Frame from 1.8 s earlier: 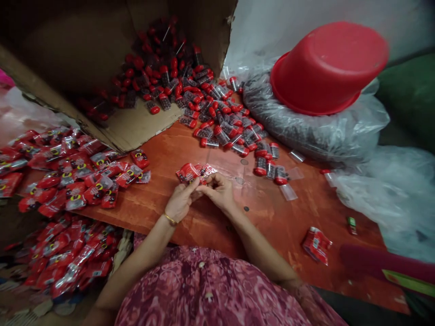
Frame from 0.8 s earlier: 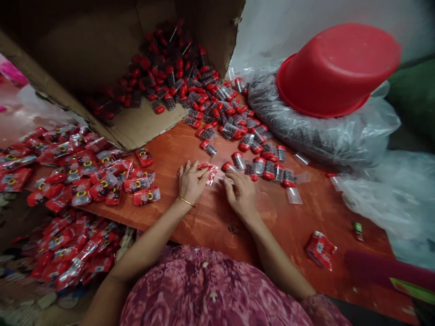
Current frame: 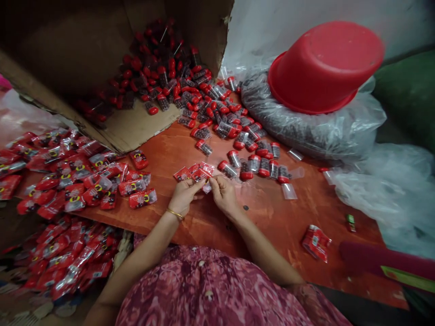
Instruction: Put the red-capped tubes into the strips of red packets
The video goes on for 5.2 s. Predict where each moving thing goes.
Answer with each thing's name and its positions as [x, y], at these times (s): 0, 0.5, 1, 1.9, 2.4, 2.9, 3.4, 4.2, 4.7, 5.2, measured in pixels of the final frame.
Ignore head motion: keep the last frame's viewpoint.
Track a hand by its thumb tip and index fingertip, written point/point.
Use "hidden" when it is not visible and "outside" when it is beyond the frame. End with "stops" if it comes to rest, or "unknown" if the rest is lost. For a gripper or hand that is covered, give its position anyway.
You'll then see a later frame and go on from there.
red-capped tube: [227, 169] [226, 171] [217, 194] [208, 187] hidden hidden hidden hidden hidden hidden
red printed packet: [205, 175] [203, 172] [204, 175] [204, 175] [200, 176] [200, 176] [174, 176] [138, 177] stops
red-capped tube: [234, 158] [234, 158] [234, 158] [234, 158] [234, 158] [234, 158] [232, 159] [231, 170] stops
left hand: [209, 179]/[206, 183] [202, 169]/[200, 175] [208, 176]/[206, 180] [210, 177]/[207, 180] [210, 177]/[208, 181] [210, 177]/[208, 183] [126, 160]/[145, 160] [206, 169]/[207, 164] [208, 173]/[203, 178] [202, 169]/[200, 173]
right hand: [210, 179]/[210, 191] [232, 178]/[229, 172] [223, 192]/[217, 194] [214, 185]/[208, 184] [209, 187]/[205, 184] [207, 187]/[209, 186] [226, 163]/[228, 156] [211, 175]/[209, 169] [212, 175]/[208, 182] [230, 177]/[235, 173]

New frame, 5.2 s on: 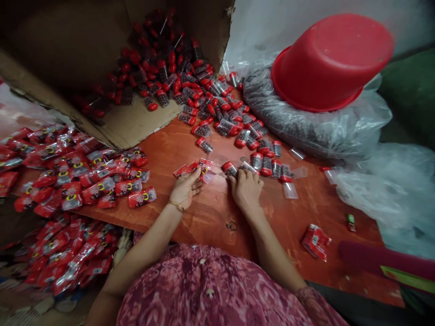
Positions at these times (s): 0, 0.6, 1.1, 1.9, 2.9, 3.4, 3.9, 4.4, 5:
red-capped tube: [230, 169] [224, 190] [222, 184] hidden hidden hidden hidden hidden hidden
red-capped tube: [247, 168] [247, 168] [247, 168] [247, 168] [234, 174] [236, 174] [236, 174] [236, 174] [241, 178]
red printed packet: hidden hidden hidden hidden [205, 170] [209, 169] [215, 166] [216, 171] [216, 174]
left hand: [203, 167]/[201, 172] [207, 170]/[204, 176] [218, 178]/[211, 177] [213, 175]/[211, 179] [206, 172]/[207, 170] [206, 168]/[206, 163] [208, 167]/[206, 172] [213, 169]/[211, 180] [218, 170]/[214, 173]
right hand: [230, 176]/[236, 171] [224, 193]/[225, 191] [221, 188]/[220, 185] [206, 180]/[214, 186] [218, 179]/[217, 175] [218, 176]/[215, 172] [221, 168]/[217, 177] [221, 176]/[220, 187] [229, 180]/[236, 176]

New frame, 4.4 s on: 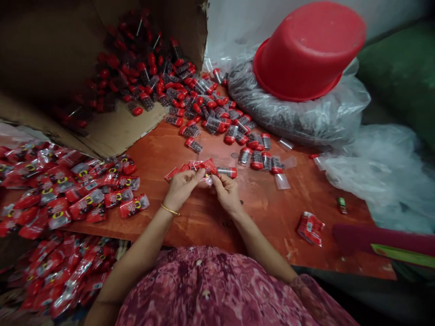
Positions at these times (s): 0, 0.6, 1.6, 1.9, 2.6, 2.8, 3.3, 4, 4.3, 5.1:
red-capped tube: [227, 171] [232, 175] [227, 194] [224, 191] [219, 182] hidden hidden hidden hidden hidden
red printed packet: [207, 171] [206, 174] [216, 177] [216, 177] [213, 169] [212, 168] [114, 140] [103, 124] stops
red-capped tube: [245, 157] [245, 157] [245, 157] [245, 157] [245, 157] [245, 157] [241, 155] [227, 167] [227, 167] [221, 188]
left hand: [202, 170]/[202, 181] [208, 171]/[204, 174] [221, 173]/[217, 178] [223, 177]/[218, 176] [221, 173]/[217, 176] [222, 175]/[218, 178] [145, 155]/[157, 153] [203, 172]/[206, 166] [207, 170]/[208, 179] [203, 165]/[201, 173]
right hand: [212, 176]/[212, 187] [221, 179]/[228, 174] [233, 195]/[225, 196] [232, 191]/[224, 193] [222, 179]/[222, 178] [220, 184]/[222, 182] [238, 161]/[241, 153] [210, 172]/[209, 170] [213, 172]/[211, 182] [228, 186]/[220, 186]

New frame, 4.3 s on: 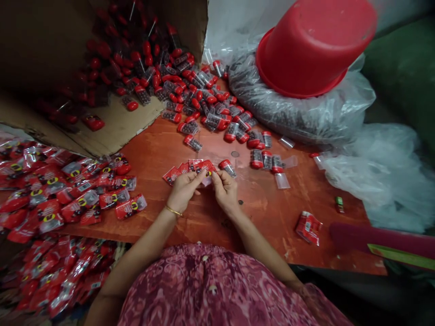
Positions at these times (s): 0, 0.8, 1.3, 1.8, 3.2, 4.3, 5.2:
red-capped tube: [228, 168] [221, 189] [212, 186] [209, 186] hidden hidden hidden
red printed packet: [205, 170] [202, 172] [201, 170] [199, 171] [139, 169] stops
red-capped tube: [256, 158] [256, 158] [256, 158] [256, 158] [223, 176] [222, 172] [228, 183]
left hand: [207, 170]/[207, 180] [202, 166]/[200, 173] [212, 173]/[207, 175] [214, 174]/[211, 175] [200, 171]/[203, 168] [202, 170]/[198, 176] [201, 166]/[199, 173]
right hand: [212, 173]/[210, 183] [228, 187]/[220, 187] [218, 185]/[211, 184] [213, 180]/[211, 181] [215, 177]/[212, 172] [222, 176]/[222, 168] [227, 185]/[226, 181]

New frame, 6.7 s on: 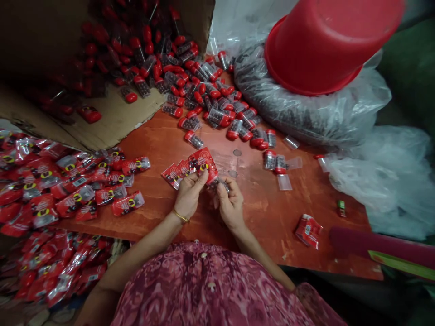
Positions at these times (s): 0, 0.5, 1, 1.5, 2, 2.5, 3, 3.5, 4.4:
red printed packet: [204, 164] [202, 164] [205, 165] [203, 168] [201, 167] [200, 169] [170, 166] [143, 163] [143, 163]
red-capped tube: [269, 160] [269, 160] [269, 160] [269, 160] [269, 160] [269, 160] [258, 157] [228, 166] [229, 169]
left hand: [209, 172]/[212, 179] [211, 170]/[213, 178] [214, 175]/[214, 185] [217, 175]/[217, 179] [213, 173]/[213, 185] [212, 178]/[212, 182] [124, 155]/[145, 153] [198, 167]/[199, 166] [203, 167]/[205, 159]
right hand: [219, 184]/[217, 184] [216, 183]/[215, 180] [218, 179]/[216, 178] [213, 182]/[211, 181] [212, 181]/[211, 180] [204, 182]/[213, 184] [254, 163]/[260, 155] [224, 173]/[223, 166] [207, 173]/[203, 171]

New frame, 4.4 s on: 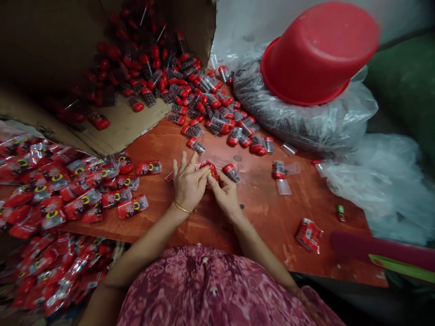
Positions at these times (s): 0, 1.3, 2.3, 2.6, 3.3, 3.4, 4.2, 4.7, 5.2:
red-capped tube: [231, 173] [227, 197] [225, 189] [223, 188] hidden hidden hidden hidden hidden
red printed packet: [209, 170] [211, 175] [212, 175] [213, 173] [206, 172] [209, 173] [165, 158] [139, 149] [139, 149]
red-capped tube: [278, 169] [278, 169] [278, 169] [278, 169] [278, 169] [278, 169] [278, 167] [233, 168] [235, 170]
left hand: [206, 171]/[207, 164] [211, 171]/[209, 179] [224, 185]/[216, 180] [226, 185]/[219, 182] [218, 178]/[217, 183] [222, 178]/[219, 181] [121, 154]/[144, 155] [201, 175]/[202, 172] [203, 174]/[203, 169]
right hand: [210, 176]/[206, 175] [235, 198]/[226, 196] [230, 193]/[225, 187] [228, 190]/[221, 185] [219, 186]/[216, 186] [220, 183]/[220, 183] [264, 161]/[272, 160] [230, 178]/[227, 174] [218, 182]/[213, 180]

